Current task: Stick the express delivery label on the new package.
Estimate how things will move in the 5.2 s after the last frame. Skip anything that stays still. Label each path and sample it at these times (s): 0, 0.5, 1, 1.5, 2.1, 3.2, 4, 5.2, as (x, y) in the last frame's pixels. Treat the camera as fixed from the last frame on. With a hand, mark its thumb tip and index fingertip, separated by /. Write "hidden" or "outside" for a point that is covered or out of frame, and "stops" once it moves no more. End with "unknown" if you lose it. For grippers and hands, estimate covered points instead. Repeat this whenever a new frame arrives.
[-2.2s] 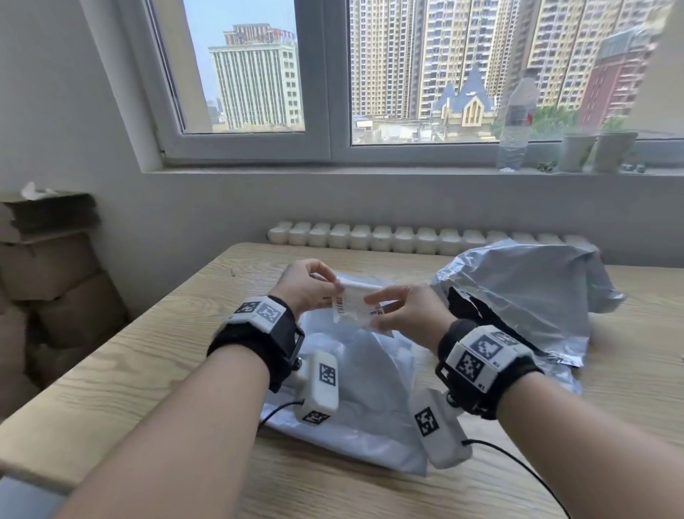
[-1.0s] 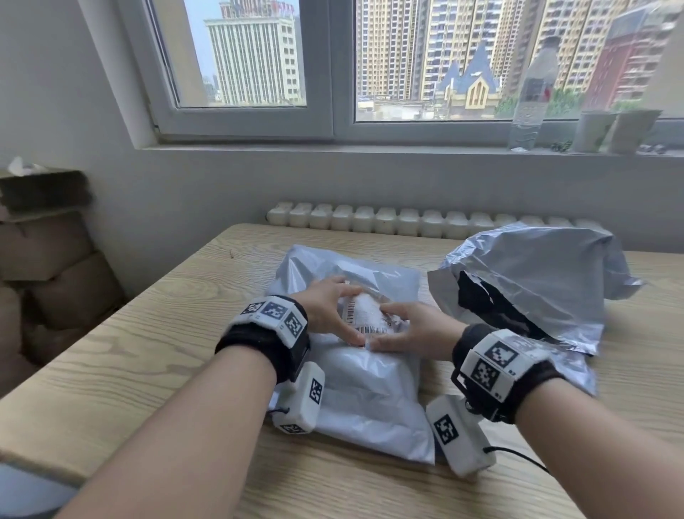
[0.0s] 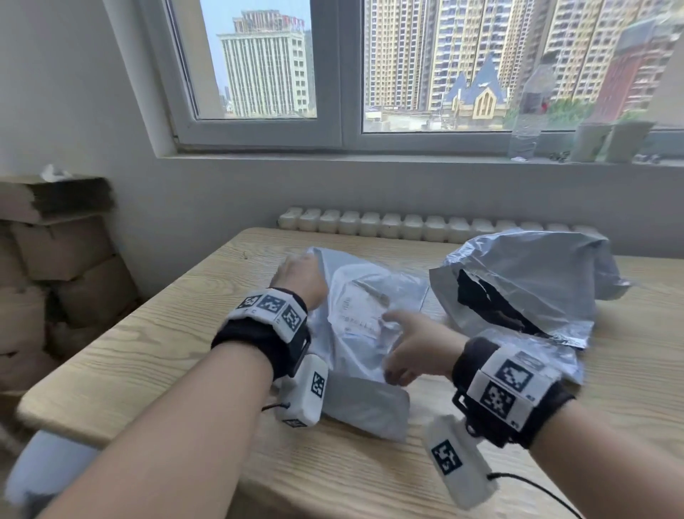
sealed gray mailer package: (356, 342) (351, 346) (348, 343) (347, 346) (351, 343) (353, 345) (353, 345) (343, 335)
left hand: (308, 279)/(314, 259) (376, 326)/(353, 288) (375, 335)/(338, 289) (373, 332)/(337, 289) (365, 320)/(337, 296) (365, 319)/(349, 286) (301, 311)/(315, 301) (276, 316)/(254, 328)
right hand: (390, 365)/(378, 326) (355, 308)/(355, 318) (360, 294)/(366, 295) (380, 309)/(355, 300) (360, 306)/(358, 298) (382, 333)/(379, 304) (329, 327)/(335, 292) (375, 330)/(388, 316)

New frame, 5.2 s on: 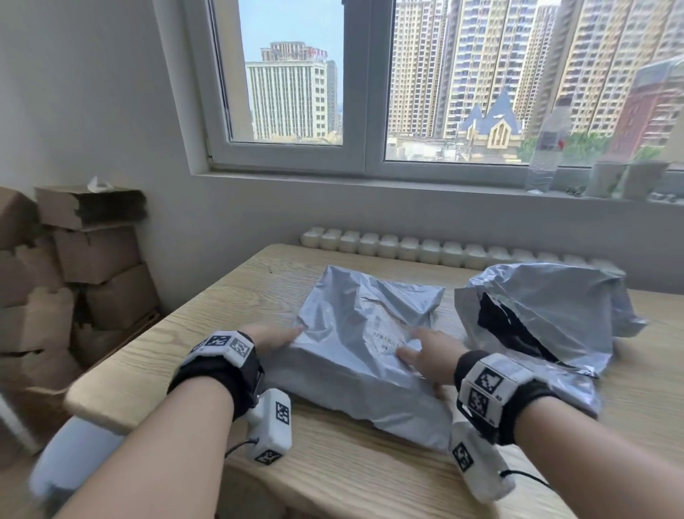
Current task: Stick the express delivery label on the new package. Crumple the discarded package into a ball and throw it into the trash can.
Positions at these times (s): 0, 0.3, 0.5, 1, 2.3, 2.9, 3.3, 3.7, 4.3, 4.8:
white shipping label: (383, 330) (385, 331) (383, 332) hidden (340, 247) (359, 339) (360, 341) (357, 340) (349, 279) (349, 287)
sealed gray mailer package: (363, 351) (364, 352) (363, 352) (357, 313) (390, 239) (392, 382) (386, 392) (394, 385) (373, 325) (396, 336)
left hand: (303, 328)/(280, 339) (292, 337)/(273, 352) (280, 331)/(273, 339) (330, 184)/(334, 174) (285, 73)/(272, 73) (325, 323)/(293, 325) (302, 370)/(298, 368) unknown
right hand: (396, 348)/(408, 336) (395, 342)/(408, 326) (386, 335)/(392, 315) (363, 178)/(358, 137) (490, 118)/(494, 129) (374, 293)/(373, 273) (384, 348)/(394, 334) (448, 358)/(448, 348) (437, 300)/(427, 304) (467, 295)/(451, 295)

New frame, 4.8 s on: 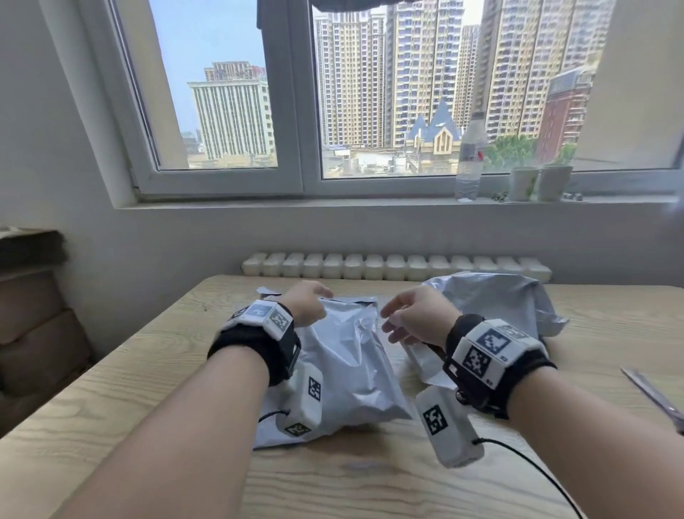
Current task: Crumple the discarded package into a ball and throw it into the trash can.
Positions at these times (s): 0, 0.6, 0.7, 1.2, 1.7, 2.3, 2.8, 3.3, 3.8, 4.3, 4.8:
sealed gray mailer package: (337, 366) (289, 365) stops
torn gray mailer bag: (494, 308) (476, 334) (479, 334) (488, 337) (488, 352) (505, 361) (536, 356) (519, 377) (528, 386) (669, 388) outside
left hand: (316, 311)/(329, 293) (429, 323)/(421, 278) (425, 328)/(423, 281) (439, 332)/(444, 311) (458, 391)/(475, 319) (496, 366)/(492, 362) (509, 356)/(503, 345) (517, 344)/(514, 347) (533, 361)/(528, 359) outside/(639, 353) outside
right hand: (398, 317)/(382, 319) (518, 351)/(518, 286) (515, 362)/(521, 286) (488, 399)/(494, 357) (498, 395)/(503, 394) (517, 365)/(517, 342) (559, 344)/(557, 339) (534, 354)/(537, 357) (538, 383)/(528, 349) outside outside

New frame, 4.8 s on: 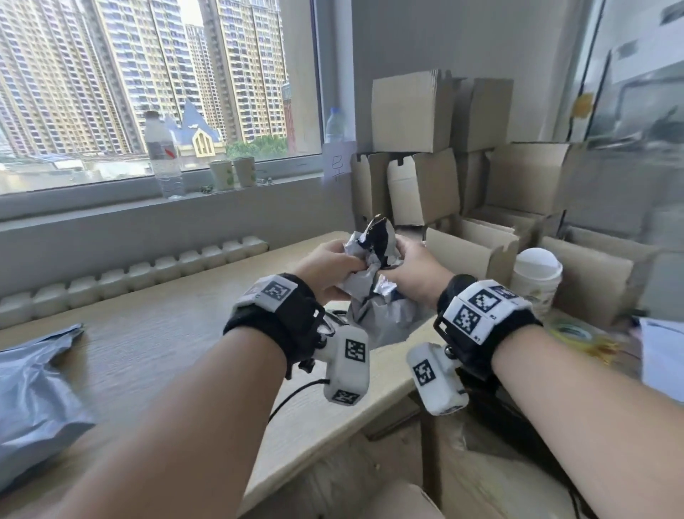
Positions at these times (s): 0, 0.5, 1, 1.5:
torn gray mailer bag: (377, 280) (473, 300) (543, 353) (570, 460)
left hand: (366, 271)/(372, 257) (446, 287)/(457, 273) (532, 342)/(532, 333) (544, 434)/(554, 431)
right hand: (362, 275)/(363, 253) (480, 262)/(482, 245) (534, 350)/(539, 328) (566, 450)/(570, 448)

